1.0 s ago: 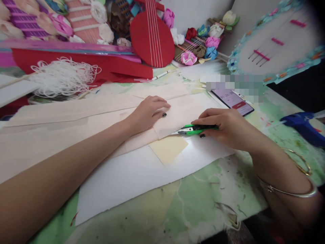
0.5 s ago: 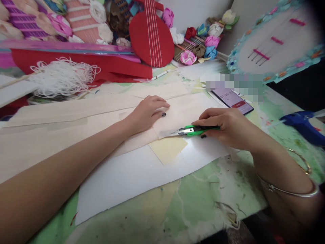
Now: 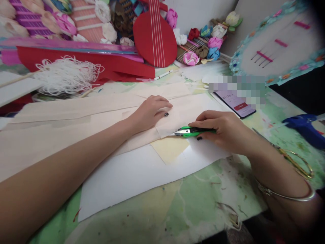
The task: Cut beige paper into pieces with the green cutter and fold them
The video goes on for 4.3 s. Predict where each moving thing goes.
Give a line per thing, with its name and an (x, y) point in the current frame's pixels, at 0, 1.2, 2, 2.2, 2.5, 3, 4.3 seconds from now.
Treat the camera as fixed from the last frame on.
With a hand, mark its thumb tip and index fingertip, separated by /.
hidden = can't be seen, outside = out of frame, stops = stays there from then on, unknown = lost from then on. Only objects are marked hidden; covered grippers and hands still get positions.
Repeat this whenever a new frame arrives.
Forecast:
green utility cutter: (187, 131) (190, 135) stops
left hand: (164, 111)/(172, 109) (164, 111)/(172, 108) (160, 108)/(159, 101) (157, 107)/(156, 104) (156, 106)/(156, 106) (155, 104)/(155, 104) (141, 105)/(132, 101)
right hand: (201, 132)/(186, 129) (203, 134)/(189, 133) (206, 136)/(192, 134) (206, 137)/(192, 134) (206, 137)/(193, 136) (207, 138)/(193, 136) (207, 135)/(196, 138)

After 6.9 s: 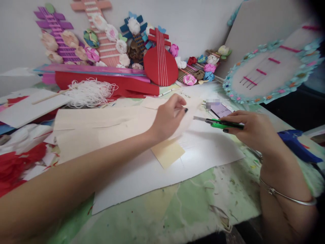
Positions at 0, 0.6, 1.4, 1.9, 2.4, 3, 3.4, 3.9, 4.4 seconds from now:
green utility cutter: (217, 123) (203, 120) (192, 127) (189, 127) (189, 127) (189, 128) (190, 129) (190, 130) (193, 131)
long beige paper sheet: (140, 124) (142, 126) (151, 128) (150, 130) (149, 133) (150, 135) stops
left hand: (182, 110)/(184, 107) (166, 122)/(164, 115) (160, 109)/(158, 104) (156, 116)/(156, 112) (155, 117)/(157, 113) (164, 123)/(169, 127) stops
right hand: (226, 126)/(220, 122) (212, 125)/(204, 121) (202, 126)/(190, 123) (199, 124)/(188, 124) (198, 125)/(188, 125) (199, 126)/(188, 126) (200, 126)/(190, 127) (202, 128)/(191, 127) (205, 129)/(192, 128)

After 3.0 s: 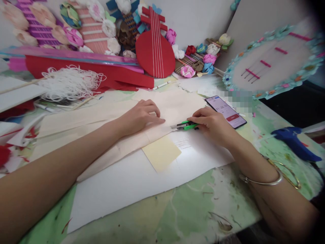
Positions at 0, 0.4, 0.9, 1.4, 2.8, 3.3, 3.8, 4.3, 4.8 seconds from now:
green utility cutter: (186, 125) (187, 127) (187, 127) (190, 128) (188, 129) (187, 130) (183, 131) stops
left hand: (158, 120)/(164, 124) (158, 121)/(165, 124) (159, 121)/(164, 124) (159, 121)/(164, 124) (159, 121)/(165, 124) (159, 121)/(165, 124) (160, 121)/(165, 124) (160, 121)/(165, 123) (157, 116)/(165, 118)
right hand: (197, 123)/(185, 122) (198, 123)/(187, 124) (201, 126)/(188, 124) (204, 127)/(190, 125) (202, 127)/(187, 125) (200, 129)/(187, 127) (196, 129)/(183, 128) stops

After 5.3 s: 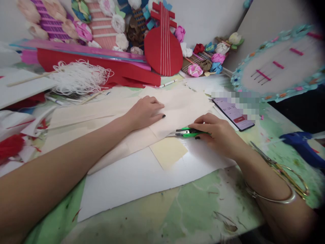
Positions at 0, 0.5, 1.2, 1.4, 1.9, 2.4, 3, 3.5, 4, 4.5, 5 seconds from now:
green utility cutter: (186, 132) (188, 134) (188, 134) (189, 135) (187, 136) (186, 136) (189, 137) (187, 139) stops
long beige paper sheet: (149, 134) (149, 134) (149, 134) (149, 134) (149, 134) (149, 134) (149, 134) (149, 134) (149, 134) (149, 132) (151, 122)
left hand: (163, 115)/(165, 108) (163, 116)/(165, 110) (163, 116)/(165, 110) (163, 116)/(165, 110) (163, 116)/(165, 111) (163, 116)/(165, 110) (164, 116)/(165, 110) (163, 116)/(165, 111) (163, 116)/(165, 110) (160, 113)/(160, 104) (157, 103)/(156, 104)
right hand: (201, 131)/(187, 128) (204, 134)/(189, 130) (204, 135)/(188, 131) (205, 135)/(189, 131) (205, 136)/(188, 132) (203, 136)/(187, 132) (207, 138)/(190, 133) (205, 139)/(189, 135) (205, 139)/(188, 135) (206, 138)/(189, 136) (208, 139)/(192, 141)

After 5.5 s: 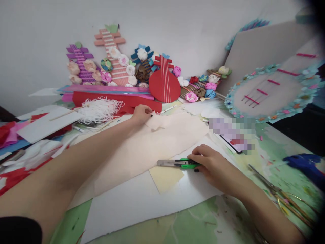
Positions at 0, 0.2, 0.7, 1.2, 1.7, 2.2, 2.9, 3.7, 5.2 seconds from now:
green utility cutter: (184, 163) (185, 163) (188, 160) (199, 152) (194, 154) (186, 156) (184, 155) (185, 158) (188, 160)
long beige paper sheet: (150, 145) (150, 145) (148, 149) (156, 156) (154, 157) (152, 154) (150, 153) (152, 154) (153, 155)
left hand: (152, 115)/(152, 113) (151, 117)/(151, 116) (146, 139)/(141, 140) (160, 139)/(158, 139) (156, 137)/(155, 139) (152, 133)/(152, 135) (150, 132)/(149, 132) (152, 138)/(154, 140) (164, 154)/(159, 149)
right hand: (204, 164)/(192, 169) (203, 163)/(190, 167) (205, 161)/(189, 160) (214, 155)/(199, 150) (210, 155)/(190, 150) (201, 154)/(183, 151) (196, 154)/(181, 151) (196, 156)/(182, 154) (203, 161)/(184, 156)

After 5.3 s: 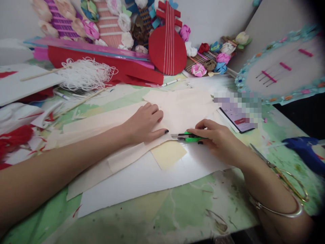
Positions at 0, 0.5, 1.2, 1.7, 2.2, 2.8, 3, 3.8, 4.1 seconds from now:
left hand: (166, 130)/(160, 124) (167, 144)/(162, 125) (163, 138)/(162, 132) (166, 151)/(163, 134) (166, 153)/(164, 133) (167, 153)/(164, 134) (167, 153)/(165, 134) (166, 137)/(163, 134) (164, 134)/(162, 134)

